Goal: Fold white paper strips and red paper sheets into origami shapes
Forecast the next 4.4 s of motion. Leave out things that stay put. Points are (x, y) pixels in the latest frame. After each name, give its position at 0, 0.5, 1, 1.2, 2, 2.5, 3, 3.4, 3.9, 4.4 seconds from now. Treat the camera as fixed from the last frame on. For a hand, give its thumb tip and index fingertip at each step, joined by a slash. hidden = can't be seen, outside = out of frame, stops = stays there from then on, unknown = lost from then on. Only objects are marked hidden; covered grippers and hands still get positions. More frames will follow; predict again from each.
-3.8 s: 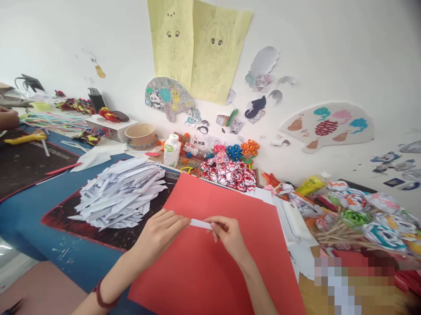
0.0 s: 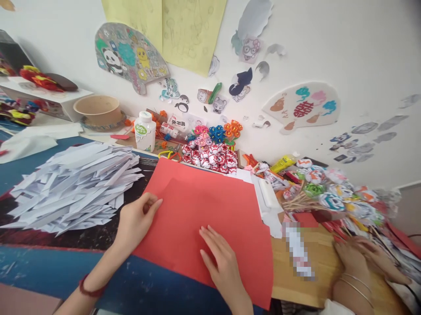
red paper sheet: (203, 232) (202, 209) (205, 210) (211, 209) (199, 196) stops
left hand: (161, 200)/(157, 206) (157, 176)/(157, 179) (173, 178)/(170, 176) (186, 184)/(182, 183) (195, 209)/(202, 204) (193, 199)/(206, 197) (196, 203)/(209, 193) (197, 204)/(210, 194) unknown
right hand: (204, 251)/(200, 230) (190, 247)/(193, 209) (211, 230)/(202, 219) (200, 238)/(188, 229) (220, 205)/(218, 209) (215, 206)/(217, 197) (220, 208)/(220, 200) (219, 212)/(218, 200) stops

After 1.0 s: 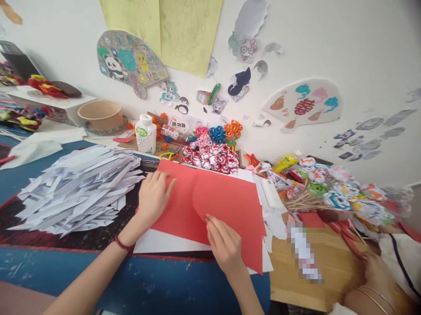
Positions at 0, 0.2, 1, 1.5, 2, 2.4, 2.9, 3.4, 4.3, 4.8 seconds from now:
red paper sheet: (205, 210) (211, 209) (200, 197) stops
left hand: (173, 179)/(170, 177) (186, 185)/(183, 183) (196, 210)/(203, 204) (194, 200)/(206, 198) (197, 204)/(210, 194) (197, 204)/(210, 194) unknown
right hand: (212, 230)/(202, 219) (200, 239)/(188, 230) (220, 206)/(219, 209) (216, 207)/(218, 198) (221, 209)/(221, 201) (220, 212)/(219, 201) stops

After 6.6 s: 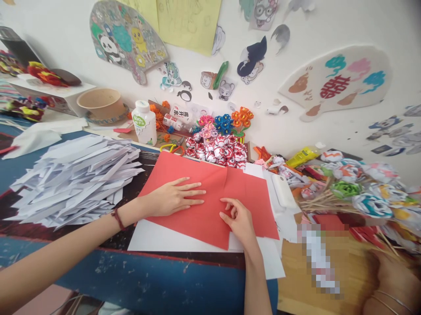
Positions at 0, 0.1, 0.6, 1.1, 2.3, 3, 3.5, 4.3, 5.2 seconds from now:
left hand: (191, 208)/(206, 205) (194, 214)/(210, 209) (199, 222)/(215, 215) (198, 221)/(215, 215) (207, 235)/(212, 211) (151, 234)/(156, 211) (182, 243)/(194, 225) (219, 191)/(224, 181) (221, 178)/(227, 169)
right hand: (224, 213)/(222, 201) (224, 213)/(222, 201) (224, 213)/(222, 201) (222, 211)/(221, 200) (223, 212)/(220, 200) (222, 212)/(220, 201) (222, 212)/(221, 201) (222, 211)/(226, 190) (222, 212)/(219, 190)

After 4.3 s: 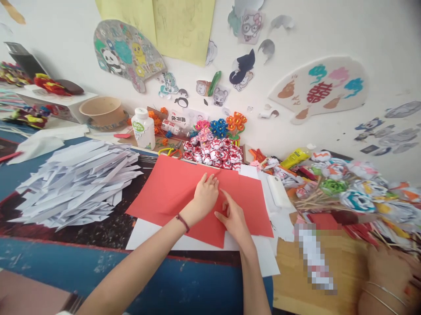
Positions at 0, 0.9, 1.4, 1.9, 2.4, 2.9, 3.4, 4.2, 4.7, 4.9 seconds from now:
red paper sheet: (196, 198) (196, 197) (196, 197) (195, 196) (194, 197) (194, 199) (195, 197) (199, 215) (179, 209) (176, 207)
left hand: (215, 191)/(220, 182) (216, 179)/(222, 170) (214, 182)/(220, 173) (202, 199)/(202, 184) (166, 233)/(168, 209) (146, 239)/(151, 224) (196, 184)/(189, 188) (175, 186)/(187, 184) (161, 249)/(174, 217) (165, 254)/(173, 219)
right hand: (217, 210)/(221, 191) (218, 211)/(215, 190) (217, 212)/(213, 190) (216, 212)/(213, 189) (216, 212)/(214, 190) (216, 212)/(213, 190) (216, 211)/(215, 190) (236, 224)/(223, 214) (195, 233)/(187, 225) (193, 225)/(185, 220)

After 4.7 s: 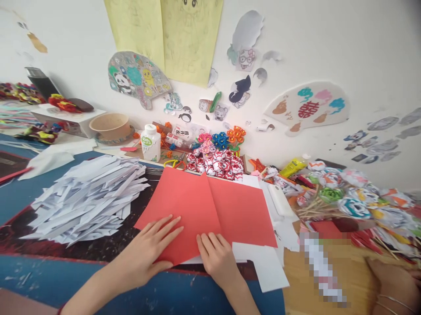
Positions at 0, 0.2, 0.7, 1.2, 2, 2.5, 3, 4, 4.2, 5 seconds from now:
red paper sheet: (189, 220) (186, 219) (188, 206) (183, 198) (183, 194) (184, 192) (184, 192) (184, 193) (183, 190) (186, 192)
left hand: (172, 262)/(185, 229) (176, 268)/(183, 231) (164, 232)/(176, 224) (155, 212)/(157, 213) (177, 221)/(183, 203) (180, 221)/(183, 199) (179, 226)/(180, 205) unknown
right hand: (205, 245)/(196, 237) (204, 236)/(195, 231) (205, 222)/(196, 221) (199, 217)/(196, 218) (198, 193)/(197, 191) (192, 214)/(186, 199) (190, 215)/(185, 198) (187, 218)/(182, 200) (184, 222)/(179, 203) (200, 219)/(198, 203)

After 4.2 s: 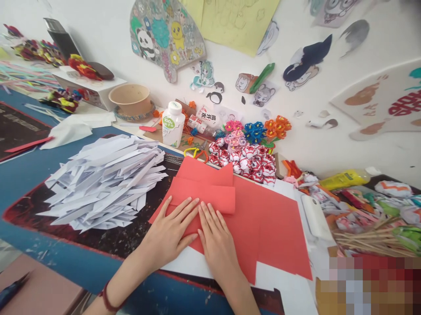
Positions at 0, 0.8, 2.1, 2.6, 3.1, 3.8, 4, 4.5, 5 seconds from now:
left hand: (198, 233)/(204, 207) (200, 225)/(206, 207) (204, 223)/(216, 210) (206, 232)/(214, 215) (166, 226)/(170, 206) (163, 224)/(172, 206) (162, 220)/(174, 207) (181, 208)/(188, 195) (174, 207)/(185, 198)
right hand: (203, 227)/(201, 206) (223, 228)/(223, 209) (229, 231)/(230, 214) (217, 229)/(213, 211) (215, 228)/(214, 212) (219, 227)/(215, 213) (227, 225)/(220, 213) (220, 213)/(213, 199) (191, 209)/(187, 193)

